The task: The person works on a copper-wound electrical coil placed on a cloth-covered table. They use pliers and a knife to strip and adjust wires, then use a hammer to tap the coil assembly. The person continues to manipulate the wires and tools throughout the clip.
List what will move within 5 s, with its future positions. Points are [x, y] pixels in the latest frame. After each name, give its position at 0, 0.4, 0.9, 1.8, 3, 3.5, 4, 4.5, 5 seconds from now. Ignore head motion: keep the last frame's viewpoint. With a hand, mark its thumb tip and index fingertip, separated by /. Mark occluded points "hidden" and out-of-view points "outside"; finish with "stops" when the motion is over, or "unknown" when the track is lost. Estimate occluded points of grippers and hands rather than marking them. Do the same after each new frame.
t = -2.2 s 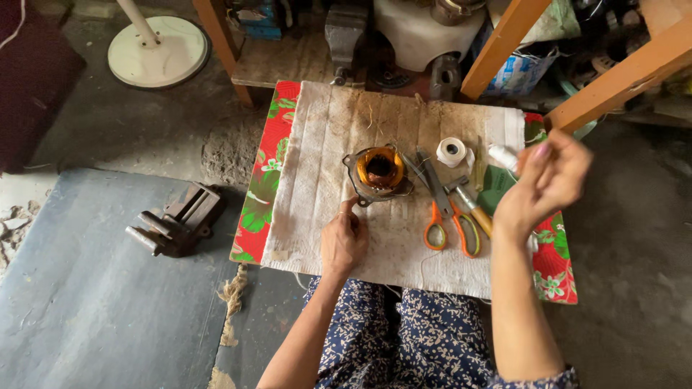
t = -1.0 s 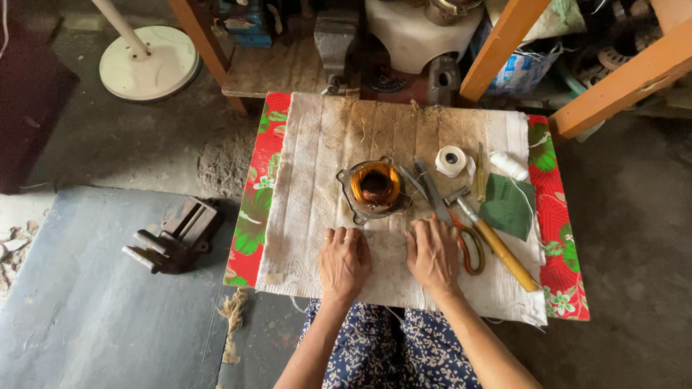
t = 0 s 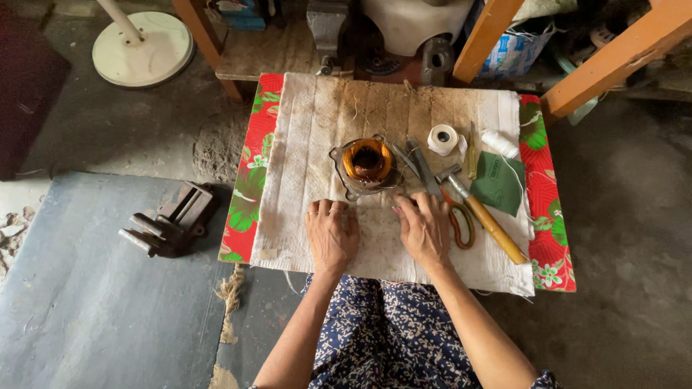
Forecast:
right hand: [399, 212]/[399, 198] [400, 213]/[400, 198] [399, 211]/[400, 198] [402, 212]/[401, 199] [376, 152]/[373, 114] [381, 152]/[373, 105] [371, 150]/[359, 103] [362, 150]/[355, 143] [361, 148]/[362, 143]

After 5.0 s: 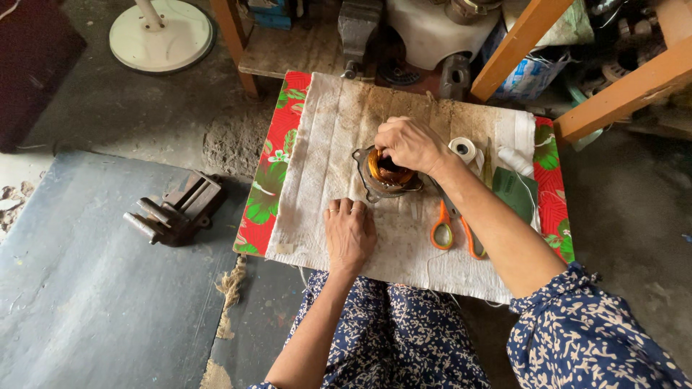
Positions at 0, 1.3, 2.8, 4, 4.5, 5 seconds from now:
flat metal knife blade: [447, 201] [447, 201] [447, 201] [456, 184] [458, 183] [466, 184]
left hand: [369, 213]/[363, 210] [372, 220]/[368, 213] [371, 217]/[358, 202] [373, 188]/[362, 189] [367, 186]/[361, 191] [367, 186]/[360, 193]
right hand: [383, 153]/[385, 149] [404, 224]/[416, 205] [405, 227]/[415, 208] [441, 204]/[454, 194] [448, 202]/[455, 195] [463, 201]/[467, 204]

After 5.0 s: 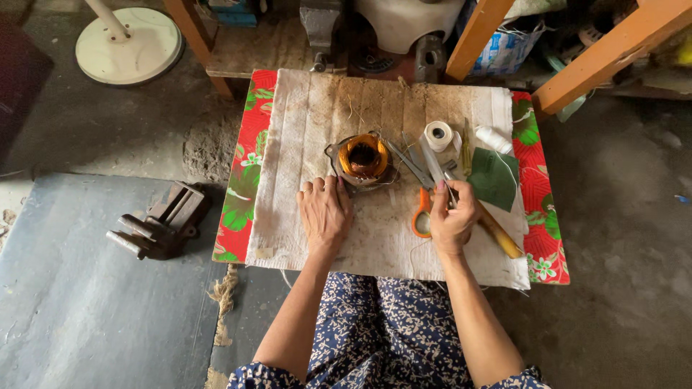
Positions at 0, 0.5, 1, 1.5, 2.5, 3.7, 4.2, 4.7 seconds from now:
flat metal knife blade: [436, 171] [429, 200] [452, 191] [407, 214] [396, 205] [438, 205] stops
left hand: [341, 181]/[335, 188] [341, 181]/[336, 188] [341, 181]/[335, 187] [342, 180]/[336, 190] [343, 185]/[339, 192] [344, 195]/[339, 204] [323, 125]/[325, 127] [344, 144]/[342, 154]
right hand: [442, 183]/[447, 186] [439, 183]/[447, 187] [434, 201]/[437, 198] [393, 205]/[397, 201] [386, 197]/[387, 191] [415, 198]/[419, 192] [422, 199]/[422, 194] [422, 197]/[424, 189]

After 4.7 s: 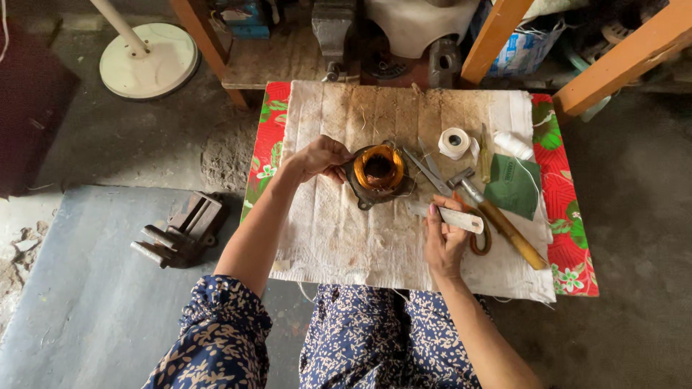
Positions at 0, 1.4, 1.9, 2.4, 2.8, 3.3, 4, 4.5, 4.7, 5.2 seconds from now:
flat metal knife blade: [446, 215] [463, 188] [448, 184] [455, 185] [446, 189] [447, 188] [419, 225] [424, 221] [412, 233] [417, 232]
left hand: [352, 156]/[350, 165] [336, 172]/[340, 179] stops
right hand: [433, 209]/[435, 201] [445, 181]/[448, 182] [431, 177]/[436, 170] [437, 180]/[445, 172] [430, 184]/[434, 175] [429, 182]/[432, 176] [406, 212]/[411, 211] [414, 207]/[418, 207] [404, 218]/[408, 219] [409, 217]/[413, 218]

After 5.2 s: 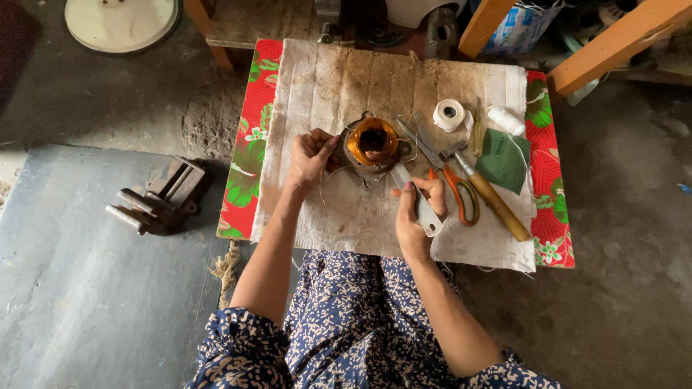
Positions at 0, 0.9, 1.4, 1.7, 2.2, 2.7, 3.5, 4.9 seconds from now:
copper-wound motor stator: [372, 146] [372, 146] [372, 147] [372, 148] [372, 146] [373, 146] [362, 127] [362, 127]
flat metal knife blade: [416, 200] [392, 214] [384, 213] [412, 203] [422, 187] [421, 185] [476, 171] [440, 166]
left hand: [337, 138]/[338, 145] [337, 138]/[338, 145] [336, 139]/[338, 146] [338, 139]/[338, 146] [337, 138]/[338, 145] [338, 137]/[340, 147] [326, 126]/[330, 135] [325, 126]/[332, 135]
right hand: [409, 185]/[413, 186] [380, 204]/[385, 195] [386, 218]/[376, 199] [402, 194]/[401, 188] [407, 187]/[406, 180] [405, 184]/[405, 178] [456, 164]/[463, 157] [433, 158]/[431, 151]

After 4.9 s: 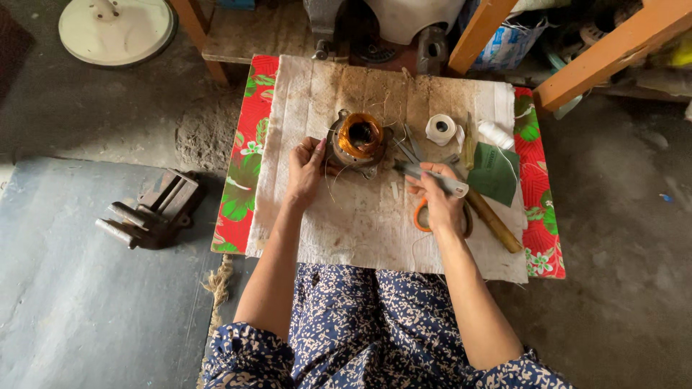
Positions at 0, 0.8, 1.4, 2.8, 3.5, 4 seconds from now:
flat metal knife blade: [432, 178] [401, 187] [400, 195] [383, 204] [396, 193] [397, 197]
right hand: [426, 171]/[424, 164] [394, 181]/[393, 170] [391, 195]/[390, 179] [376, 200]/[376, 192] [391, 196]/[393, 190] [389, 196]/[390, 192]

